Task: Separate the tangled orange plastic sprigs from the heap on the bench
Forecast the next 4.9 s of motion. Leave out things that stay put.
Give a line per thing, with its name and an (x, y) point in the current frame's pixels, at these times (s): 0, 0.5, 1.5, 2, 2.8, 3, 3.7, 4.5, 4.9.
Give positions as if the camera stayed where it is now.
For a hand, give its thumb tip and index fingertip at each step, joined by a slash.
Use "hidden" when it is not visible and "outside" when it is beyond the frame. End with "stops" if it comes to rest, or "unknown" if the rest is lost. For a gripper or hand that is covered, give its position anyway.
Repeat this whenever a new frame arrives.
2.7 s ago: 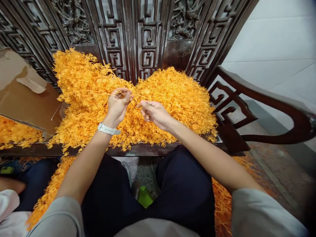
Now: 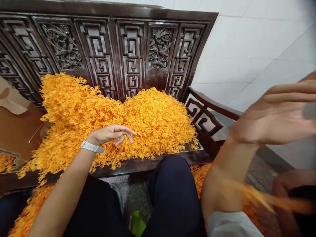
branched orange plastic sprig: hidden hidden (120, 108) (118, 99) (174, 80) (168, 98) (128, 114) (139, 119) (138, 118)
left hand: (125, 136)/(136, 136) (111, 111)/(110, 114) (119, 119)/(109, 103) (107, 121)/(102, 103) (102, 122)/(83, 109) (101, 114)/(96, 109) (133, 114)/(129, 115) (136, 115)/(140, 118) (141, 117)/(136, 127)
right hand: (310, 110)/(285, 84) (139, 116)/(137, 118) (120, 103)/(122, 107) (118, 94)/(122, 98) (174, 66)/(181, 67) (164, 81)/(163, 87) (132, 113)/(131, 107) (141, 106)/(142, 113) (138, 108)/(137, 108)

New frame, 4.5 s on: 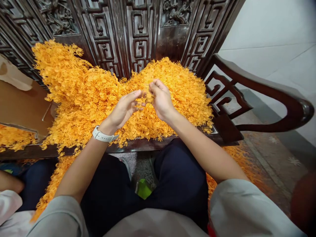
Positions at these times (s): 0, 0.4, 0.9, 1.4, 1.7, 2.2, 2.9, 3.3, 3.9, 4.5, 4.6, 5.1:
branched orange plastic sprig: (145, 96) (143, 94) (139, 99) (136, 97) (139, 98) (136, 95) (136, 101) (123, 98) (133, 98) (131, 96) (129, 96) (133, 102)
left hand: (141, 91)/(146, 95) (148, 93)/(141, 105) (144, 90)/(140, 96) (138, 87)/(134, 96) (142, 87)/(139, 97) (141, 88)/(138, 95) (135, 81)/(136, 104) (118, 72)/(129, 92) (148, 96)/(135, 107) (140, 94)/(132, 99) (139, 93)/(132, 101) (134, 86)/(145, 99)
right hand: (148, 78)/(149, 88) (144, 81)/(143, 81) (146, 79)/(146, 97) (139, 89)/(140, 94) (144, 82)/(148, 94) (141, 84)/(141, 96) (143, 76)/(146, 96) (162, 65)/(159, 81) (168, 80)/(170, 89) (155, 82)/(160, 77) (150, 85)/(153, 76) (152, 82)/(152, 93)

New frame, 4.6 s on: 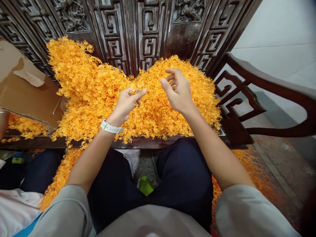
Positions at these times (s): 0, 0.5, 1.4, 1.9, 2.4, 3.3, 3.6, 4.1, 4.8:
branched orange plastic sprig: (137, 92) (142, 98) (144, 100) (146, 105) (145, 103) (151, 103) (152, 108) (151, 127) (152, 108)
left hand: (147, 89)/(140, 97) (144, 82)/(154, 95) (154, 107)/(137, 110) (150, 113)/(142, 116) (156, 109)/(138, 110) (162, 106)/(140, 112) (168, 113)/(155, 121) (159, 111)/(143, 119) (168, 110)/(147, 118)
right hand: (160, 81)/(162, 72) (163, 78)/(161, 89) (150, 96)/(155, 106) (142, 108)/(149, 105) (146, 96)/(157, 107) (151, 96)/(162, 105) (152, 102)/(158, 112) (151, 84)/(152, 103) (151, 71)/(157, 93)

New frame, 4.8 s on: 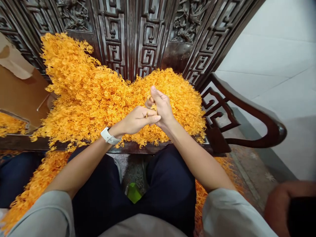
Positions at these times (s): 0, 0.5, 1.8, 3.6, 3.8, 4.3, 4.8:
branched orange plastic sprig: (150, 115) (146, 114) (140, 104) (168, 109) (165, 87) (158, 84) (160, 79)
left hand: (165, 118)/(144, 124) (147, 113)/(126, 123) (143, 92)/(141, 103) (166, 86)/(161, 94) (167, 86)/(163, 85) (165, 94)/(161, 82) (162, 90)/(156, 92)
right hand: (152, 81)/(155, 101) (172, 78)/(174, 95) (167, 92)/(176, 78) (146, 101)/(148, 104) (148, 101)/(150, 105) (161, 89)/(160, 83) (168, 86)/(166, 97)

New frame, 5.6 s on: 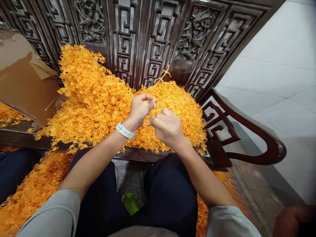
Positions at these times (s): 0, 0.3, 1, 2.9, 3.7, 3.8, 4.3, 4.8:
branched orange plastic sprig: (157, 89) (129, 79) (139, 92) (153, 111) (144, 103) (146, 103) (144, 105) (143, 105)
left hand: (154, 101)/(153, 101) (132, 87)/(130, 90) (154, 98)/(151, 99) (162, 112)/(158, 109) (159, 110)/(158, 112) (160, 113)/(158, 114) (155, 103)/(155, 101) (159, 104)/(154, 105)
right hand: (152, 120)/(151, 130) (127, 155)/(127, 156) (157, 104)/(153, 105) (168, 96)/(160, 106) (159, 100)/(157, 110) (162, 99)/(160, 109) (176, 95)/(172, 98) (155, 109)/(160, 118)

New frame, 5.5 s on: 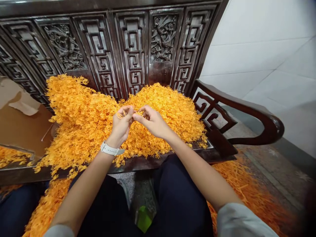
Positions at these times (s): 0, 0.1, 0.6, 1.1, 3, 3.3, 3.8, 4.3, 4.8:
branched orange plastic sprig: (127, 113) (126, 114) (119, 108) (134, 116) hidden (126, 106) (121, 117) (102, 102) (131, 110)
left hand: (135, 107)/(130, 108) (137, 109)/(133, 109) (125, 104)/(123, 106) (137, 107)/(136, 109) unknown
right hand: (133, 115)/(138, 117) (134, 115)/(143, 121) (137, 121)/(122, 122) (133, 120)/(139, 118) (144, 111)/(148, 107) (144, 111)/(146, 113) (123, 121)/(135, 136) (114, 203)/(128, 194) (138, 121)/(149, 123)

